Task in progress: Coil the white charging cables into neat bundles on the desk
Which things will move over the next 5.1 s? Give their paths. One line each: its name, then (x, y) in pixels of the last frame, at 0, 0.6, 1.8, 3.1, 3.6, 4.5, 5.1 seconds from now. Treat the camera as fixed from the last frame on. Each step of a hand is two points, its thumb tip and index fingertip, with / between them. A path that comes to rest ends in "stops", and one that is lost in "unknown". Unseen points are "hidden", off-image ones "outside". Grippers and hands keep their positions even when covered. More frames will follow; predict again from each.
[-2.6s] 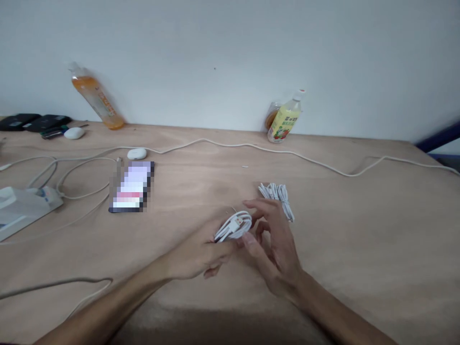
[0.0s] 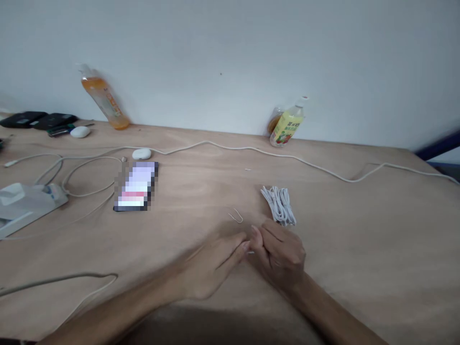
coiled white USB cable: (250, 251) (248, 242) hidden (221, 193) (231, 201) (245, 217) (244, 221)
left hand: (252, 241)/(257, 262) (247, 243)/(251, 252) (245, 240)/(247, 230) (220, 197)/(213, 218) (225, 207)/(221, 228) (243, 223)/(235, 245) (243, 215)/(228, 249)
right hand: (256, 226)/(255, 253) (255, 220)/(261, 251) (249, 218)/(259, 248) (242, 215)/(238, 222) (245, 218)/(240, 225) (245, 223)/(247, 229) (239, 226)/(247, 203)

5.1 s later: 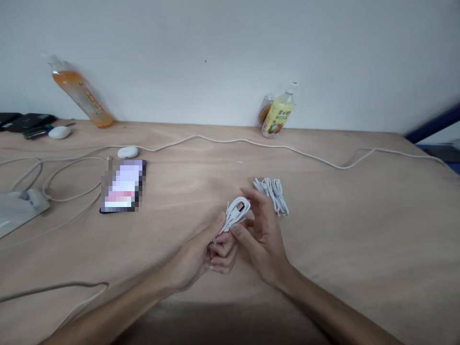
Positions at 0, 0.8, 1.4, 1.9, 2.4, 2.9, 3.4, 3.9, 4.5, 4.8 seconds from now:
coiled white USB cable: (234, 217) (235, 222) (244, 238) (248, 250) (250, 256) (244, 234) (242, 223) (245, 226) (248, 248) (247, 251)
white twist tie: (229, 206) (234, 220) (238, 233) (241, 242) (243, 249) (237, 227) (237, 223) (235, 222) (237, 236) (234, 237)
left hand: (232, 211)/(219, 246) (240, 227)/(221, 255) (252, 247)/(253, 256) (261, 270)/(259, 276) (266, 277)/(254, 285) (247, 233)/(235, 264) (239, 231)/(243, 230) (240, 235)/(245, 227) (237, 258)/(247, 251) (232, 253)/(242, 253)
right hand: (230, 222)/(237, 199) (236, 231)/(233, 226) (235, 228)/(241, 232) (235, 229)/(239, 238) (235, 233)/(241, 245) (234, 223)/(237, 229) (238, 213)/(238, 218) (234, 219)/(237, 223) (235, 223)/(234, 230) (233, 225)/(235, 231)

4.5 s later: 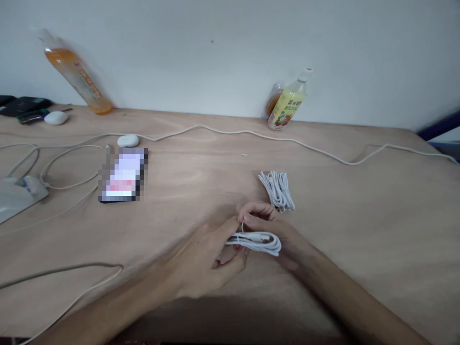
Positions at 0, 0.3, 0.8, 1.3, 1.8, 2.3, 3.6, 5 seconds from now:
coiled white USB cable: (252, 241) (250, 244) (248, 241) (244, 234) (240, 232) (238, 236) (233, 228) (237, 230)
white twist tie: (241, 229) (239, 230) (244, 225) (239, 227) (237, 225) (240, 226) (239, 222) (239, 212)
left hand: (240, 251)/(250, 244) (235, 246)/(245, 246) (238, 238)/(236, 243) (233, 227)/(229, 238) (230, 226)/(228, 233) (231, 229)/(230, 232) (229, 218)/(238, 223) (240, 213)/(238, 229)
right hand: (241, 216)/(239, 223) (239, 218)/(240, 224) (242, 213)/(243, 223) (234, 220)/(243, 226) (235, 216)/(240, 227) (233, 232)/(235, 235) (238, 217)/(244, 225) (246, 210)/(242, 212)

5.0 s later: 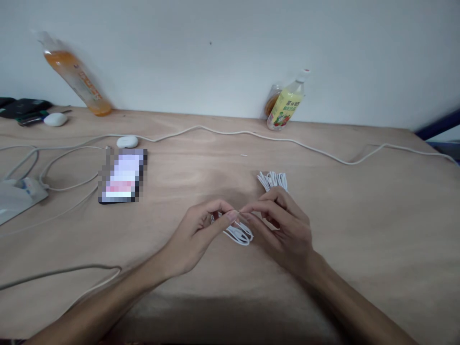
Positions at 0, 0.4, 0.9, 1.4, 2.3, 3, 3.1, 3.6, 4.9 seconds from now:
coiled white USB cable: (235, 229) (235, 229) (235, 229) (235, 229) (234, 228) (234, 216) (231, 212) (234, 225) (239, 232)
white twist tie: (239, 213) (244, 209) (245, 212) (247, 212) (252, 198) (253, 196) (256, 194) (228, 185) (235, 173)
left hand: (239, 213)/(238, 229) (237, 210)/(237, 225) (238, 210)/(238, 225) (228, 219)/(238, 217) (235, 238)/(242, 209) (228, 228)/(232, 230) (231, 223)/(234, 227) (241, 231)/(248, 230) (248, 216)/(241, 233)
right hand: (245, 211)/(241, 213) (242, 211)/(240, 204) (242, 211)/(239, 210) (254, 216)/(250, 201) (253, 202)/(254, 207) (254, 198)/(256, 206) (256, 197)/(258, 204) (227, 183)/(231, 192) (233, 171)/(247, 182)

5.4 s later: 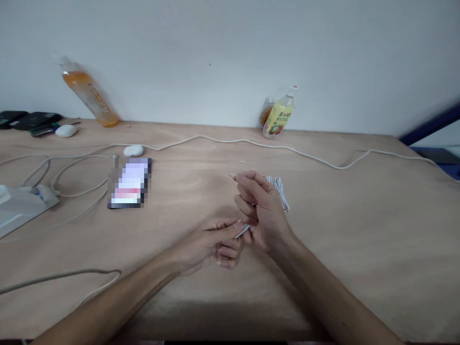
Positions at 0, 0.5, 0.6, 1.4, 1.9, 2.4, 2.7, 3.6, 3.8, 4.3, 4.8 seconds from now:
coiled white USB cable: (242, 231) (240, 225) (240, 222) (240, 206) (238, 205) (239, 209) (240, 209) (240, 210) (238, 210) (234, 212) (234, 213)
white twist tie: (233, 176) (235, 173) (233, 174) (225, 213) (231, 214) (231, 217) (232, 218) (234, 222) (233, 221) (239, 221) (233, 223)
left hand: (252, 224)/(242, 243) (247, 219)/(230, 242) (245, 216)/(230, 239) (234, 217)/(247, 226) (229, 214)/(227, 233) (227, 211)/(229, 234) (230, 210)/(227, 234) (232, 209)/(227, 235) (233, 206)/(223, 231) (233, 203)/(218, 234) (233, 201)/(217, 234)
right hand: (233, 177)/(241, 183) (238, 173)/(244, 181) (238, 173)/(242, 182) (233, 219)/(225, 223) (236, 215)/(229, 223) (234, 217)/(230, 225) (232, 219)/(229, 228) (235, 226)/(229, 235) (237, 226)/(232, 236) (254, 217)/(253, 213) (237, 221)/(235, 227)

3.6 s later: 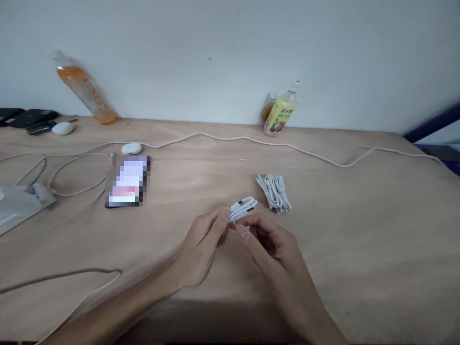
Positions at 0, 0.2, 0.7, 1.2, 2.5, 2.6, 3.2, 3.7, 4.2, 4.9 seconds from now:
coiled white USB cable: (241, 209) (239, 210) (234, 212) (234, 213) (236, 215) (238, 215) (237, 214) (235, 215) (237, 215) (233, 220)
left hand: (232, 209)/(228, 235) (234, 206)/(223, 231) (234, 203)/(218, 235) (233, 201)/(217, 234) (232, 206)/(221, 238) (233, 206)/(225, 239) (242, 222)/(243, 218) (236, 219)/(234, 226) (236, 220)/(235, 223) (239, 215)/(236, 227)
right hand: (236, 227)/(229, 235) (237, 226)/(232, 237) (255, 217)/(254, 213) (237, 221)/(235, 227) (238, 215)/(230, 224) (238, 215)/(231, 225) (240, 214)/(240, 232) (238, 214)/(238, 233) (238, 216)/(240, 235) (240, 221)/(234, 233)

